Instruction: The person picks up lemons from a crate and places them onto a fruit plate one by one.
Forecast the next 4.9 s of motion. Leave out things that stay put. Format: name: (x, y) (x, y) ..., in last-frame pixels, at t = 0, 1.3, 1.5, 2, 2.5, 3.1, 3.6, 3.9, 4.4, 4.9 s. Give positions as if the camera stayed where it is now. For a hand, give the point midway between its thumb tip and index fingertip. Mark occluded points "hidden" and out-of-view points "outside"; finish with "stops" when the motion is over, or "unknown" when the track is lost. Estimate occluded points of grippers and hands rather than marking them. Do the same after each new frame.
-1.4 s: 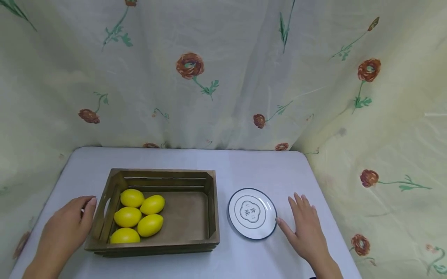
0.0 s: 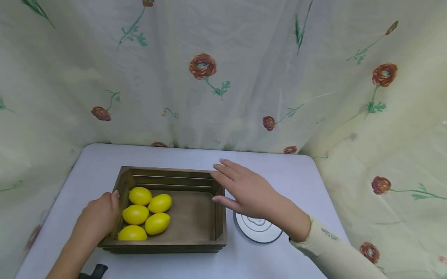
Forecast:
yellow lemon: (157, 223) (157, 223) (157, 223) (156, 225) (156, 225) (157, 224) (160, 221) (168, 220) (176, 218) (183, 214)
right hand: (218, 184) (162, 216) (163, 220) (169, 221) (169, 222) (168, 220) (171, 216) (178, 215) (184, 213) (186, 209)

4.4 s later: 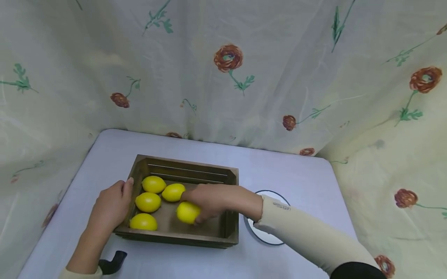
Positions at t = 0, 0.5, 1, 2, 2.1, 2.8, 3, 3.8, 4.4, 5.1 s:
yellow lemon: (189, 212) (196, 209) (206, 201) (246, 205) (253, 204) (276, 206) (276, 209) (274, 214) stops
right hand: (197, 209) (200, 205) (211, 199) (250, 202) (257, 202) (278, 201) (279, 203) stops

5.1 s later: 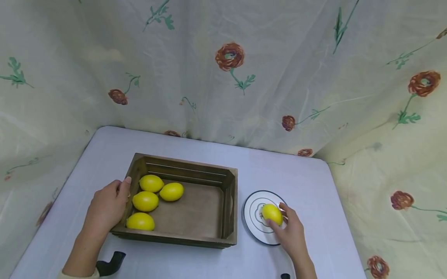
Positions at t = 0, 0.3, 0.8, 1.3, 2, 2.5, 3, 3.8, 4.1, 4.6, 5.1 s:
right hand: (276, 206) (275, 198) (266, 184) (237, 174) (179, 177) (174, 188) (184, 188) (184, 190) stops

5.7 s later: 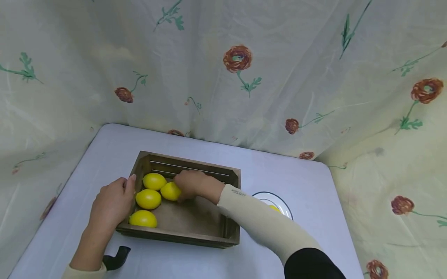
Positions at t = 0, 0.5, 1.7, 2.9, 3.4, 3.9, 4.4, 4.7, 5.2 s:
yellow lemon: (171, 191) (174, 195) (209, 205) (257, 220) (278, 206) (291, 205) (290, 209) (288, 209) (286, 210)
right hand: (188, 191) (189, 194) (218, 205) (260, 220) (281, 207) (293, 206) (292, 210) stops

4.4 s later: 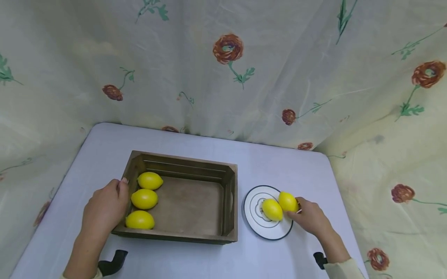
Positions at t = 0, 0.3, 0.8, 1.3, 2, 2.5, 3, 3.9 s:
right hand: (291, 203) (290, 203) (289, 203) (288, 205) (291, 203) (289, 196) (277, 185) (243, 175)

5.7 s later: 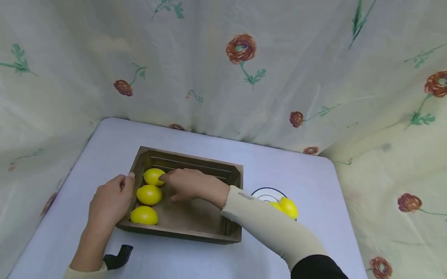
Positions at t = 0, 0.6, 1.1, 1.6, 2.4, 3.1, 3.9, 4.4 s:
yellow lemon: (149, 195) (149, 195) (147, 196) (150, 197) (151, 198) (153, 198) (161, 190) (180, 188)
right hand: (174, 188) (164, 190) (162, 192) (166, 196) (168, 198) (169, 197) (176, 189) (193, 186)

